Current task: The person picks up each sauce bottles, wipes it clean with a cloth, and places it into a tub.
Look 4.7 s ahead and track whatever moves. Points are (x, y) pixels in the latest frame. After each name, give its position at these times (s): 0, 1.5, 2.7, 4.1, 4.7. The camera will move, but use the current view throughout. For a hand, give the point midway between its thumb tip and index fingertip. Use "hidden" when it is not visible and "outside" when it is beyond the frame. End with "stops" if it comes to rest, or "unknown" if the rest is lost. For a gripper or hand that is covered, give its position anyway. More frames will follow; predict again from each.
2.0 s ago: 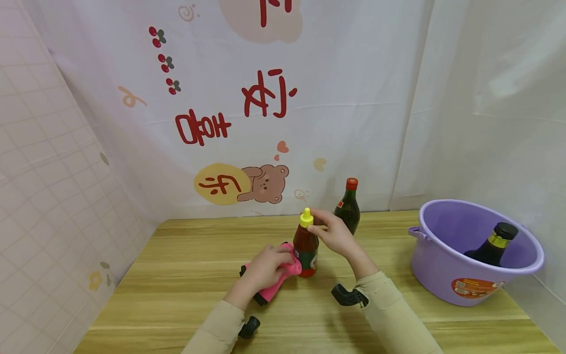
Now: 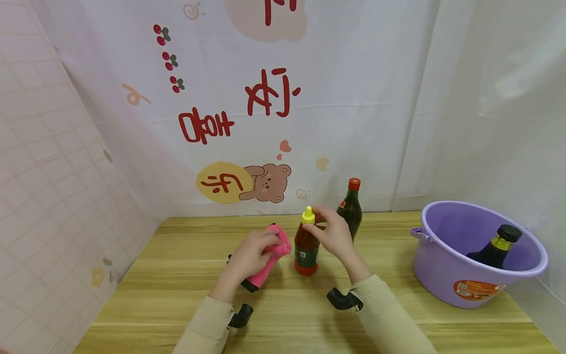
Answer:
pink cloth with black edge: (270, 258) (284, 251) (281, 267) (277, 277) (276, 242)
left hand: (280, 251) (297, 246) (292, 263) (288, 270) (289, 235)

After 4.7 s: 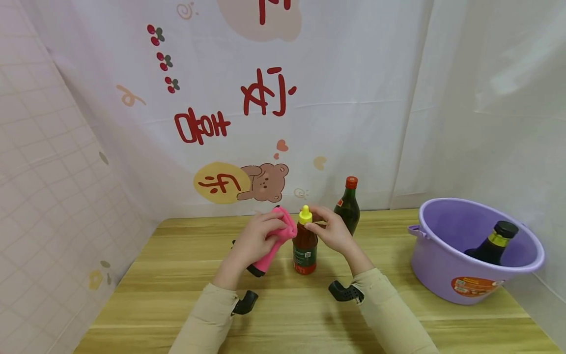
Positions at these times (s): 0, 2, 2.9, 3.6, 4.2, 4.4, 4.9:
pink cloth with black edge: (273, 242) (281, 257) (279, 271) (278, 279) (277, 280) (277, 282) (282, 279)
red sauce bottle with yellow cap: (305, 244) hidden (305, 245) (305, 244) (305, 244) (307, 244) (322, 246)
left hand: (286, 234) (293, 251) (290, 267) (290, 274) stops

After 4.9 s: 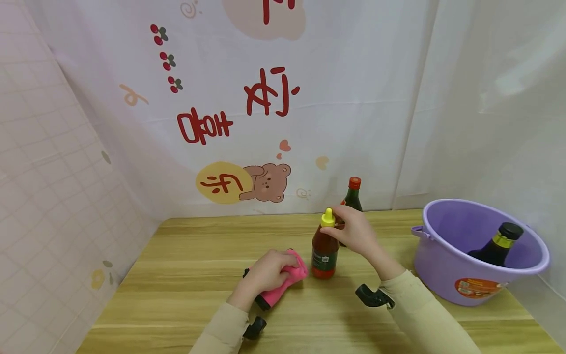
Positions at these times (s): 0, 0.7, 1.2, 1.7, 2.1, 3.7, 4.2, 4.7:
pink cloth with black edge: (285, 279) (297, 279) (303, 280) (305, 281) (305, 281) stops
red sauce bottle with yellow cap: (325, 247) (381, 206) (443, 178) (481, 181) (477, 202) hidden hidden (467, 235)
left hand: (294, 274) (309, 274) (315, 275) (317, 277) (318, 277) stops
right hand: (325, 224) (394, 177) (472, 141) (511, 139) (502, 168) unknown

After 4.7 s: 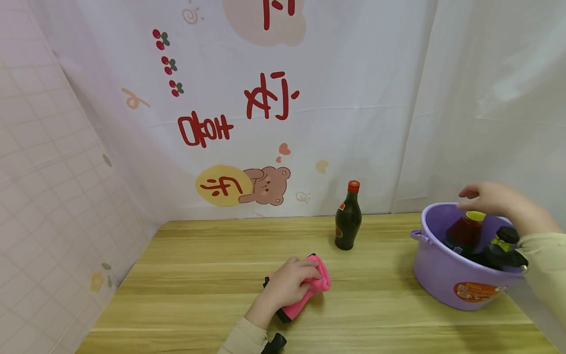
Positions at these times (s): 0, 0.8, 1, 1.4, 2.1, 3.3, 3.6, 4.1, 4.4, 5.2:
pink cloth with black edge: (305, 287) (307, 286) (307, 286) (306, 285) (301, 282) (293, 276) (287, 271) (281, 269) (279, 268) (273, 265)
dark green bottle with red cap: (348, 217) (348, 217) (348, 217) (348, 217) (348, 217) (348, 218) (340, 218) (320, 233) (312, 239) (307, 242)
left hand: (319, 283) (320, 282) (320, 282) (320, 280) (313, 276) (304, 268) (298, 264) (292, 261) (290, 260) (283, 256)
right hand: (465, 203) (419, 190) (409, 187) (390, 187) (365, 187) (351, 192) (345, 191) (321, 204) (312, 210) (305, 215)

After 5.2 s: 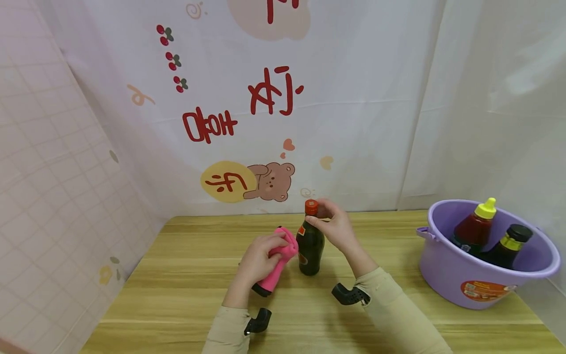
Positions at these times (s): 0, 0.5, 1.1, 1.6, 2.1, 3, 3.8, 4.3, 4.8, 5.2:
pink cloth with black edge: (277, 262) (277, 256) (285, 241) (289, 242) (285, 250) (282, 261) (283, 271) (284, 277) (283, 281) (274, 249)
left hand: (287, 252) (284, 246) (297, 234) (302, 235) (298, 243) (293, 255) (294, 263) (295, 271) (293, 273) (285, 239)

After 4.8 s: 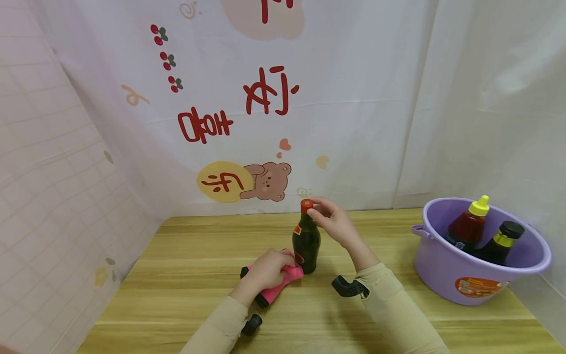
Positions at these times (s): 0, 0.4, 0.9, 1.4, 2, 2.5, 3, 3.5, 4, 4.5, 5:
pink cloth with black edge: (280, 280) (270, 248) (286, 237) (286, 243) (282, 255) (280, 261) (279, 264) (279, 266) (280, 269) (280, 275) (280, 279)
left hand: (290, 272) (282, 239) (298, 229) (299, 236) (295, 248) (292, 253) (292, 257) (292, 260) (293, 262) (291, 269) (294, 275)

